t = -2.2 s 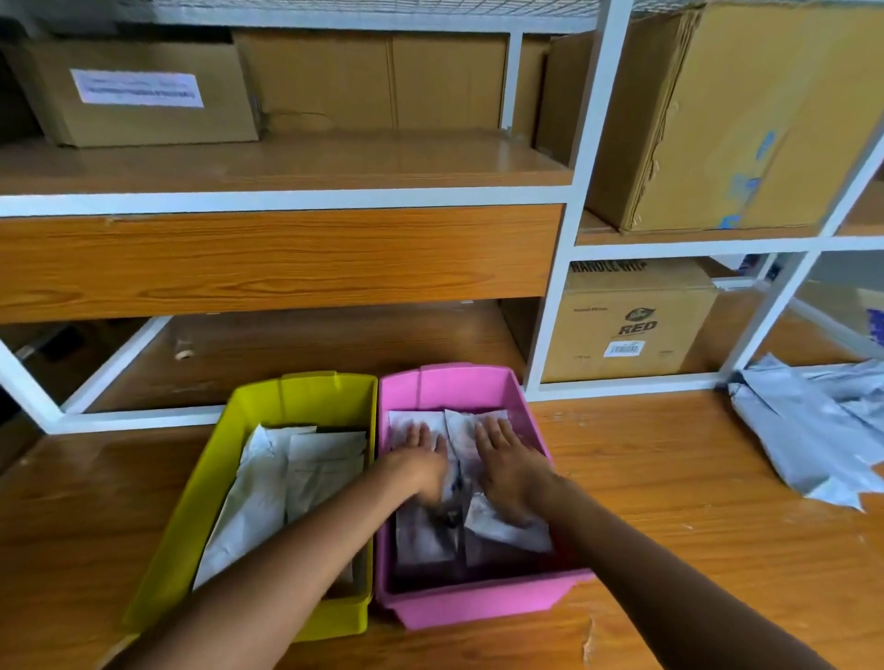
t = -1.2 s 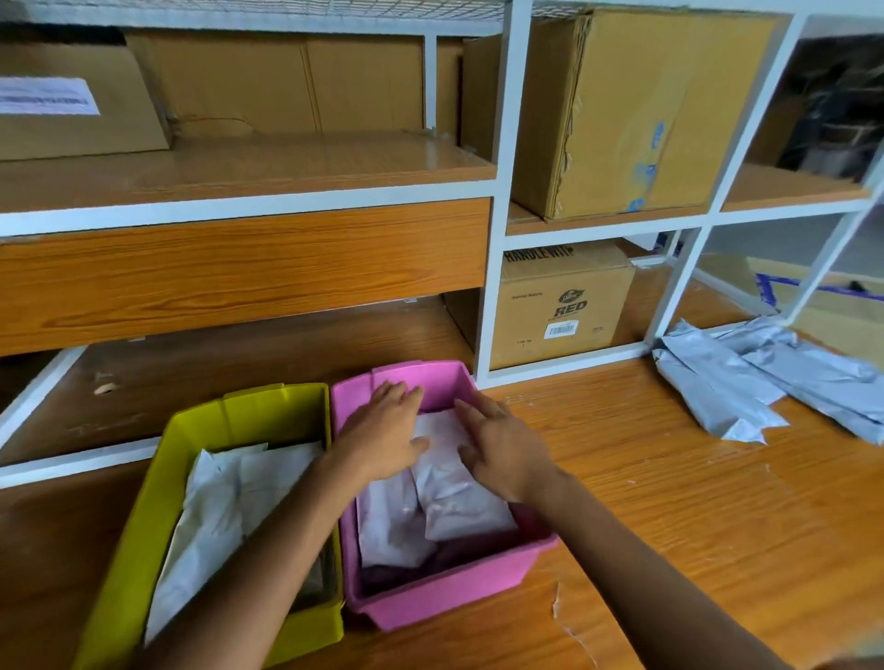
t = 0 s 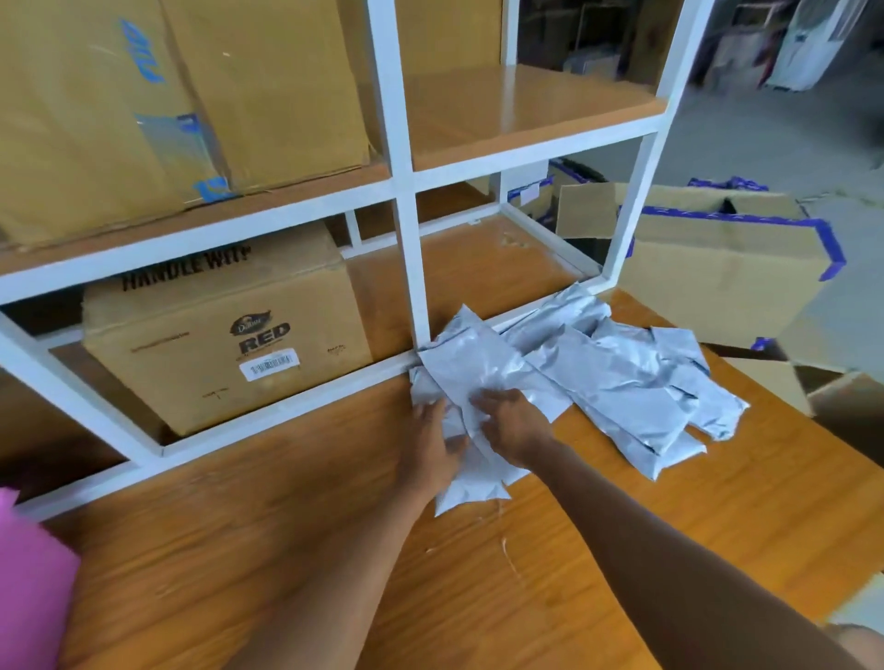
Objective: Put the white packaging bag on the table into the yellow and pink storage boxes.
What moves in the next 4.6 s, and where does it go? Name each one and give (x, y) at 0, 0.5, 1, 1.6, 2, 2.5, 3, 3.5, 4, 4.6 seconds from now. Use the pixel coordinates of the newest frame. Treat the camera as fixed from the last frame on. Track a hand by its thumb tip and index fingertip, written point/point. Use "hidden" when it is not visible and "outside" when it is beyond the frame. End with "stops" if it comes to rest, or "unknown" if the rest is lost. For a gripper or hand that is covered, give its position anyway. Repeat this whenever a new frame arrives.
white packaging bag: (445, 435) (391, 475) (308, 482) outside outside outside outside outside stops
white packaging bag: (486, 428) (476, 458) (423, 462) outside outside outside outside outside stops
left hand: (466, 438)/(452, 401) (401, 466)/(393, 451) (315, 487)/(306, 454) outside outside outside outside outside outside outside/(193, 607)
right hand: (485, 423)/(472, 398) (474, 456)/(473, 450) (430, 477)/(428, 481) outside outside outside outside outside outside outside/(337, 648)

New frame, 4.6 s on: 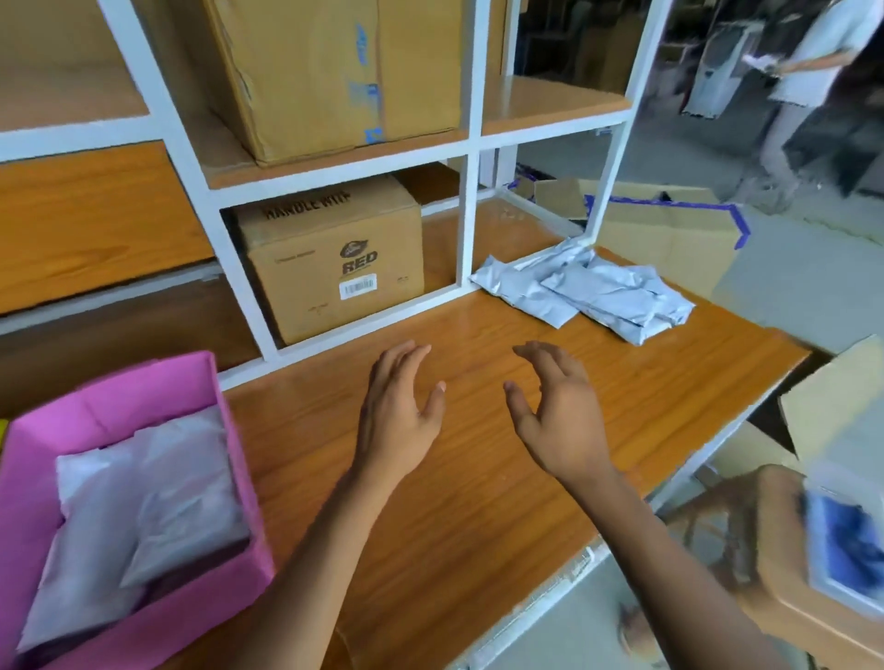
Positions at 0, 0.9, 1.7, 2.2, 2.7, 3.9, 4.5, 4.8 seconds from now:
white packaging bag: (524, 292) (524, 295) (498, 295) (384, 361) (140, 476) (91, 513) (108, 528) (98, 529)
white packaging bag: (604, 301) (603, 299) (593, 278) (489, 356) (290, 462) (160, 481) (177, 478) (172, 479)
left hand: (439, 382)/(427, 346) (539, 271)/(518, 269) (506, 288)/(505, 265) (391, 360)/(388, 328) (141, 480)/(130, 433) (97, 530)/(97, 459) (141, 572)/(115, 456) (137, 574)/(114, 455)
right hand: (510, 382)/(517, 349) (600, 287)/(590, 276) (597, 269)/(593, 268) (505, 340)/(504, 338) (311, 421)/(314, 421) (157, 457)/(165, 418) (149, 507)/(166, 437) (144, 499)/(168, 436)

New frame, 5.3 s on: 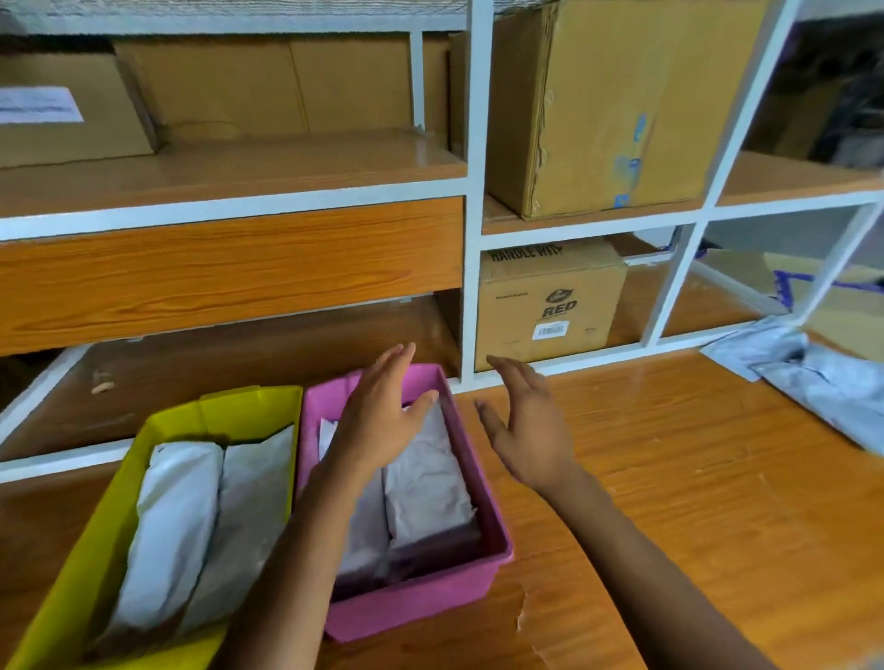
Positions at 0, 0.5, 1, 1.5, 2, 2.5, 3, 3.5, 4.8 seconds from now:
white packaging bag: (836, 403) (836, 403) (849, 406) (800, 435) (777, 434) (703, 448) (556, 466) (223, 539) (203, 540)
white packaging bag: (849, 373) (849, 373) outside (855, 406) (850, 430) (834, 470) (689, 469) (365, 492) (283, 525)
left hand: (432, 389)/(409, 342) (729, 384)/(722, 353) (853, 384)/(848, 364) (831, 407)/(820, 392) (814, 420)/(817, 396) (718, 448)/(738, 420) (567, 488)/(584, 439) (177, 587)/(193, 531) (173, 597)/(209, 456)
right hand: (481, 399)/(488, 356) (787, 403)/(802, 369) outside (873, 406)/(865, 405) (843, 418)/(846, 406) (839, 472)/(834, 456) (700, 478)/(692, 448) (347, 528)/(336, 475) (223, 529)/(242, 469)

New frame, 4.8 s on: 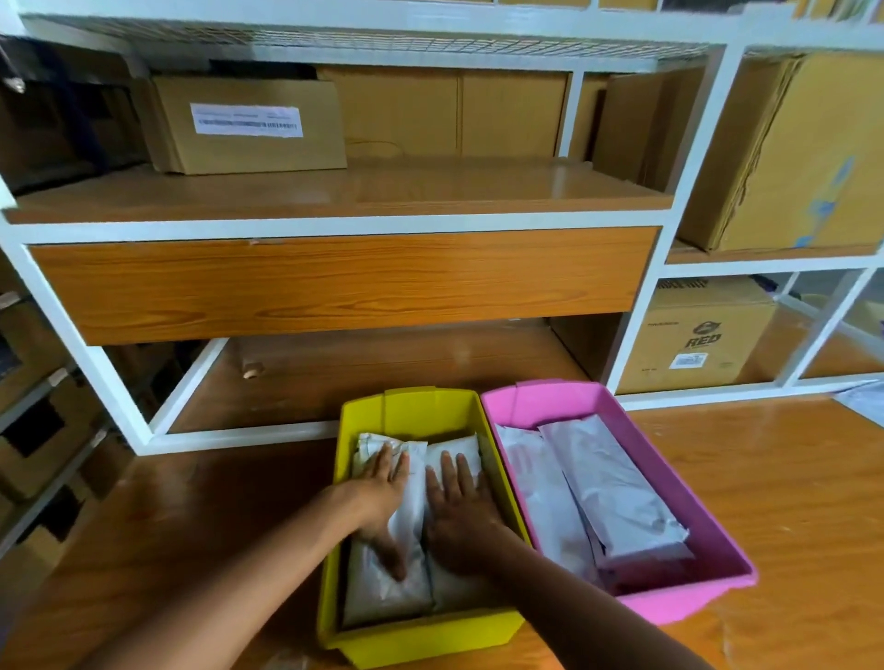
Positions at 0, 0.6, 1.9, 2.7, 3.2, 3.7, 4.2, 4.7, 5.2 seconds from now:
white packaging bag: (388, 528) (388, 536) hidden hidden hidden hidden hidden hidden (671, 579)
white packaging bag: (460, 522) (462, 527) hidden hidden hidden hidden hidden hidden (700, 563)
white packaging bag: (866, 401) (866, 401) (866, 401) (883, 406) (848, 425) (877, 434) (871, 466) (839, 449) (742, 507)
left hand: (401, 577)/(407, 448) (408, 529)/(403, 419) outside outside outside outside outside outside/(876, 424) (826, 511)/(775, 465)
right hand: (425, 518)/(433, 464) (454, 467)/(457, 427) outside outside outside outside outside outside outside

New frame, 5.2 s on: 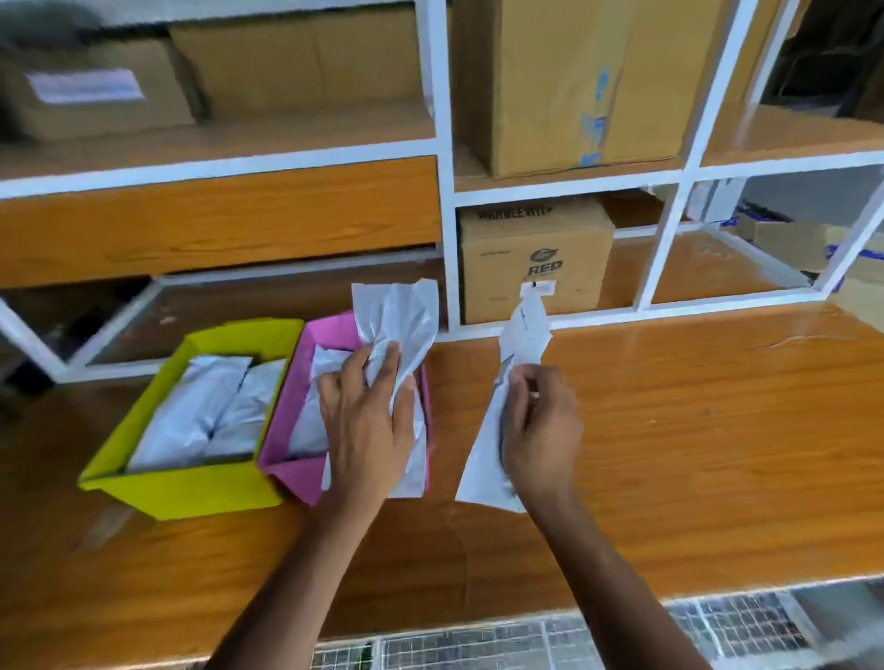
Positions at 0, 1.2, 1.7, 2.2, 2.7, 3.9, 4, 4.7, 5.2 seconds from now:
white packaging bag: (387, 387) (169, 408) (178, 413) outside outside outside outside outside hidden
white packaging bag: (507, 403) (225, 403) (227, 408) outside outside outside outside outside hidden
yellow storage box: (197, 419) (197, 419) (197, 419) (197, 419) (204, 421) (99, 415) (101, 413) (124, 411) (124, 411)
pink storage box: (338, 407) (338, 407) (338, 407) (338, 407) (400, 408) (196, 404) (184, 403) (116, 407) (116, 407)
left hand: (405, 381)/(392, 350) (201, 398)/(201, 356) (212, 412)/(210, 368) (215, 410)/(217, 374) (265, 438)/(270, 412) outside/(30, 399) outside/(28, 399) (37, 425)/(59, 400) (224, 600)/(248, 535)
right hand: (522, 378)/(514, 380) (230, 398)/(253, 374) (230, 407)/(260, 388) (285, 371)/(301, 361) (352, 410)/(386, 387) (125, 426)/(157, 384) (116, 425)/(151, 387) (62, 429)/(138, 385) (237, 633)/(307, 572)

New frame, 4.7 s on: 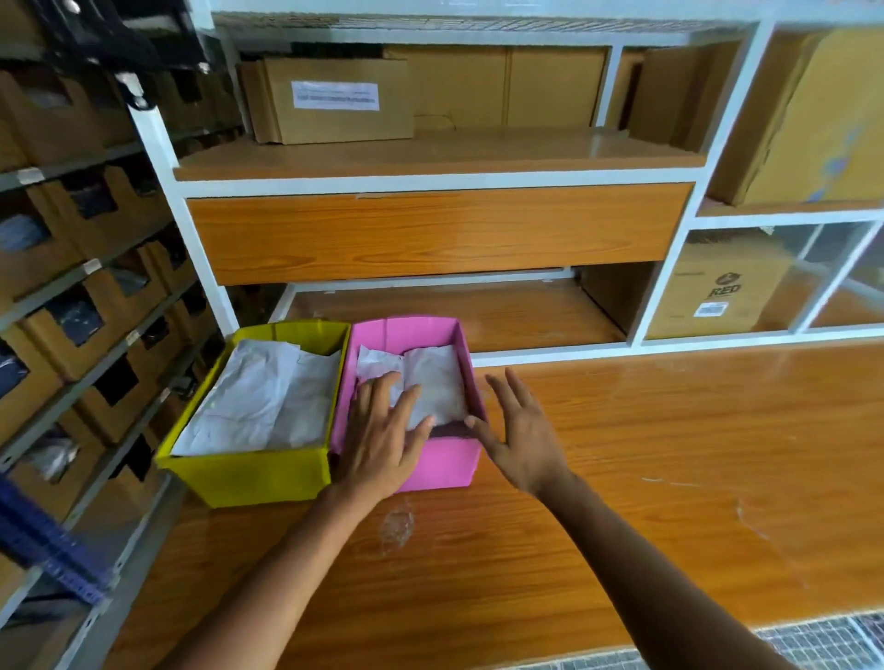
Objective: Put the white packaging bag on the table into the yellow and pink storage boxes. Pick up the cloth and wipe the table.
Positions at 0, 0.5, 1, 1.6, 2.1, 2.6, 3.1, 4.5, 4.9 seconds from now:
left hand: (428, 414)/(414, 391) (773, 575)/(742, 517) outside outside outside outside outside outside outside
right hand: (467, 417)/(490, 379) (857, 600)/(879, 545) outside outside outside outside outside outside outside

